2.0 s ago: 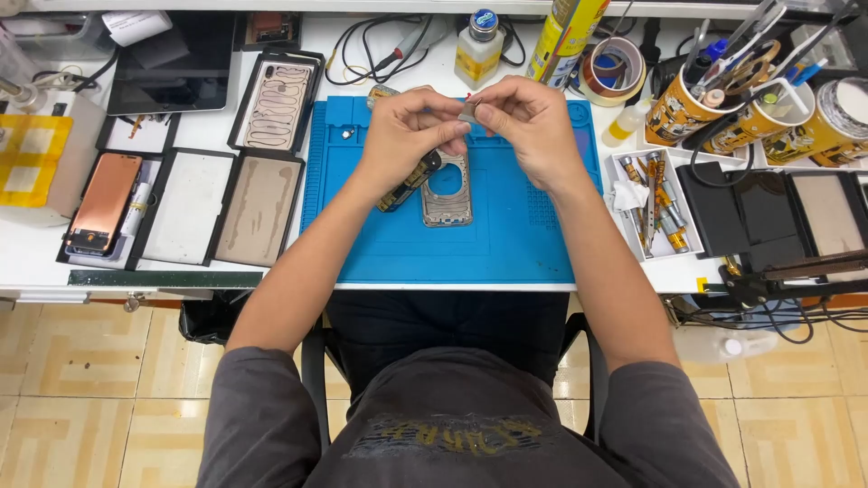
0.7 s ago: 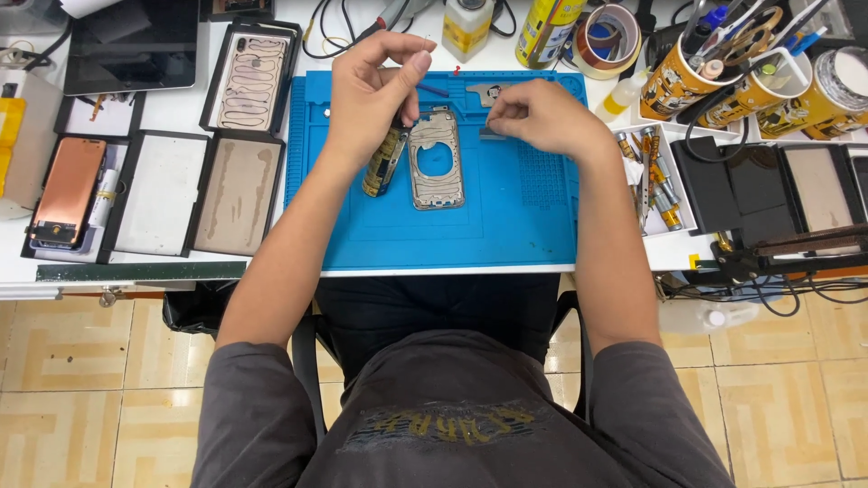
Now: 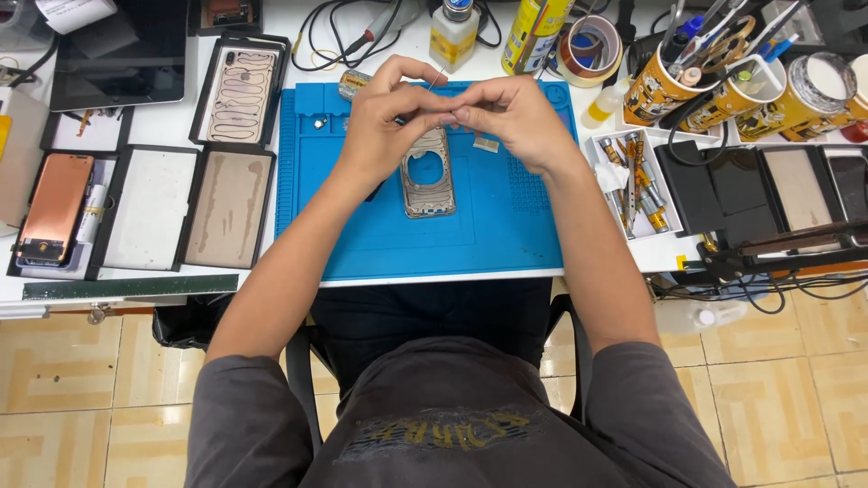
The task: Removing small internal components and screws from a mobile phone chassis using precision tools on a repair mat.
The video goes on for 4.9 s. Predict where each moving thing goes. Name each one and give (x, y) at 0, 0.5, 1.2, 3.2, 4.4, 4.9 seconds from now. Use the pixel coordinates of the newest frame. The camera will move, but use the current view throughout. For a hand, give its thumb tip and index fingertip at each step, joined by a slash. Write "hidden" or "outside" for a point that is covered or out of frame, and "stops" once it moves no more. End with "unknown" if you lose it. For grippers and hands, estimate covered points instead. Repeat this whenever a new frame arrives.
gold and black rotary tool with thin metal shaft: (373, 191) (398, 167) (495, 132) (517, 152) (517, 152) (504, 134)
left hand: (451, 113)/(455, 105) (420, 79)/(418, 82) (44, 368)/(90, 363) (419, 122)/(403, 122) (423, 121)/(404, 115) (421, 137)/(404, 121)
right hand: (453, 115)/(444, 106) (411, 166)/(402, 109) (464, 110)/(475, 95) outside outside (495, 151)/(506, 114)

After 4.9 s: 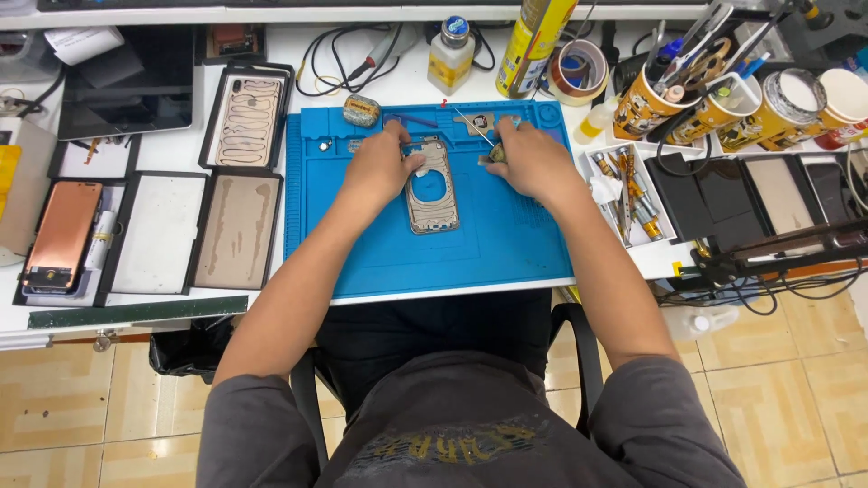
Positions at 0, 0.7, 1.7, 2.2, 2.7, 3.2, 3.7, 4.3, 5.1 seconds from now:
gold and black rotary tool with thin metal shaft: (499, 153) (512, 149) (495, 169) (506, 182) (511, 176) (509, 170) (504, 169) (487, 165) (486, 164)
phone chassis with round cutout: (430, 186) (430, 186) (430, 186) (430, 186) (434, 184) (426, 177) (419, 142) stops
left hand: (420, 159)/(403, 143) (425, 137)/(415, 131) (359, 133)/(359, 152) (417, 157)/(401, 149) (429, 144)/(404, 130) (439, 133)/(429, 125) (407, 95)/(418, 87) (397, 89)/(420, 83) (396, 89)/(420, 82)
right hand: (491, 169)/(500, 135) (485, 146)/(485, 136) (460, 165)/(464, 162) (468, 152)/(464, 157) (471, 143)/(470, 150) (499, 110)/(472, 119) (469, 148)/(471, 134) (456, 170)/(444, 114) (457, 166)/(444, 112)

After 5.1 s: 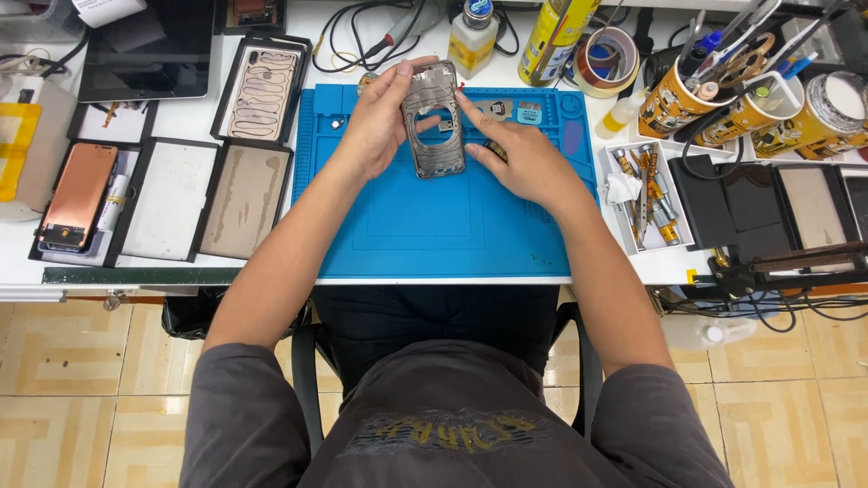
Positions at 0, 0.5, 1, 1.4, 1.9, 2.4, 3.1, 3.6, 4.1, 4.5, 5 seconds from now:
gold and black rotary tool with thin metal shaft: (498, 150) (497, 150) (496, 151) (493, 152) (490, 153) (490, 156) (515, 130) (508, 146) (502, 160) stops
phone chassis with round cutout: (434, 121) (436, 122) (436, 123) (438, 124) (441, 124) (443, 125) (435, 139) (439, 176) stops
left hand: (409, 65)/(436, 59) (410, 64)/(438, 60) (413, 66)/(441, 60) (415, 67)/(443, 63) (420, 69)/(448, 65) (425, 69)/(453, 66) (420, 80)/(441, 82) (438, 103)/(443, 90) (429, 107)/(437, 108) (426, 98)/(431, 103) (425, 107)/(427, 106)
right hand: (468, 151)/(459, 93) (467, 152)/(458, 96) (466, 153)/(457, 95) (464, 154)/(453, 98) (462, 155)/(450, 98) (460, 158)/(449, 99) (487, 116)/(500, 54) (474, 143)/(468, 83) (466, 167)/(450, 114) stops

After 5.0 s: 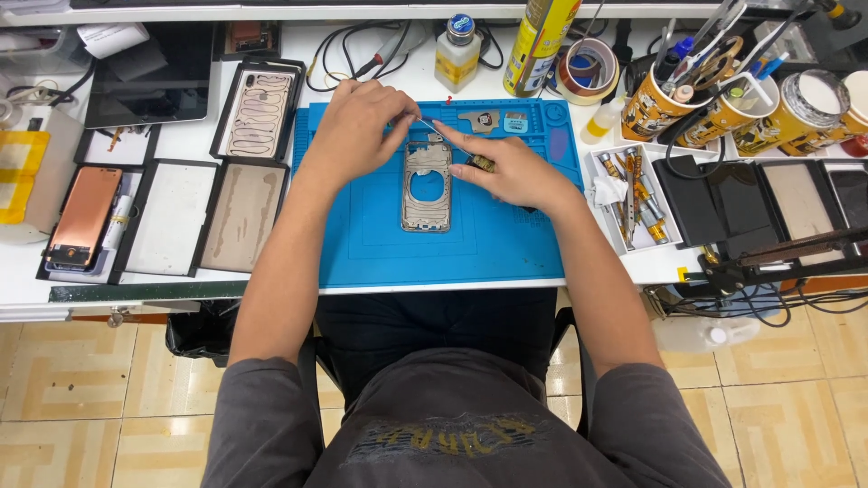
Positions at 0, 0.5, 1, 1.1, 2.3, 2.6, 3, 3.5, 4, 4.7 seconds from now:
gold and black rotary tool with thin metal shaft: (486, 165) (481, 171) (498, 175) (500, 173) (500, 178) (508, 183) (521, 172) (485, 168) (451, 185) (407, 215)
left hand: (411, 120)/(412, 119) (410, 136)/(414, 135) (420, 142)/(421, 150) (422, 140)/(427, 146) (429, 160)/(432, 151) (429, 162)/(421, 157) (370, 107)/(369, 108) (421, 131)/(415, 111) (431, 115)/(434, 98) (408, 124)/(425, 130)
right hand: (452, 173)/(435, 122) (452, 178)/(436, 139) (458, 182)/(442, 147) (463, 182)/(445, 147) (464, 195)/(444, 162) (473, 201)/(450, 170) (486, 188)/(454, 148) (453, 172)/(434, 132) (432, 168)/(454, 93) (435, 135)/(432, 122)

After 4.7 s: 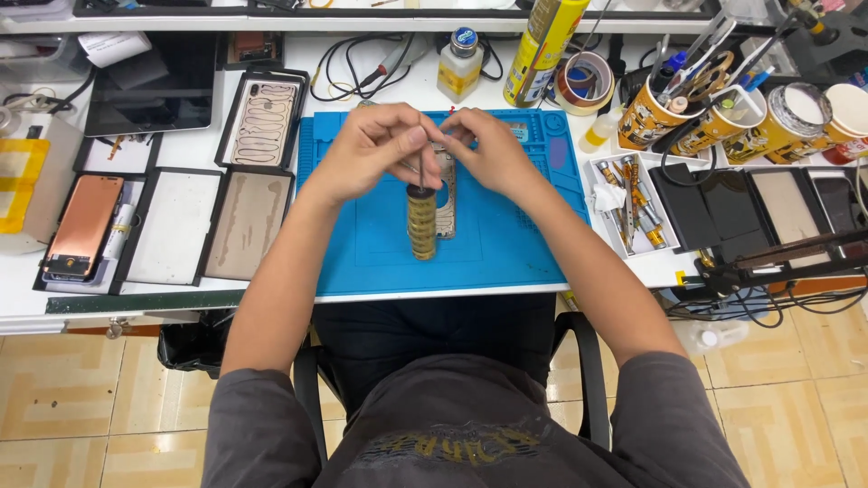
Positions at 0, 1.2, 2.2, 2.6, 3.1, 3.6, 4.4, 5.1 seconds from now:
gold and black rotary tool with thin metal shaft: (422, 220) (381, 171) (396, 171) (403, 186) (408, 184) (422, 166) hidden hidden
left hand: (424, 131)/(440, 137) (372, 77)/(388, 78) (412, 94)/(409, 52) (445, 123)/(448, 75) (445, 123)/(456, 104) (447, 124)/(443, 126) stops
right hand: (442, 144)/(439, 131) (392, 172)/(385, 170) (467, 96)/(465, 99) (459, 106)/(461, 99) (457, 105)/(467, 87) (459, 105)/(452, 101) stops

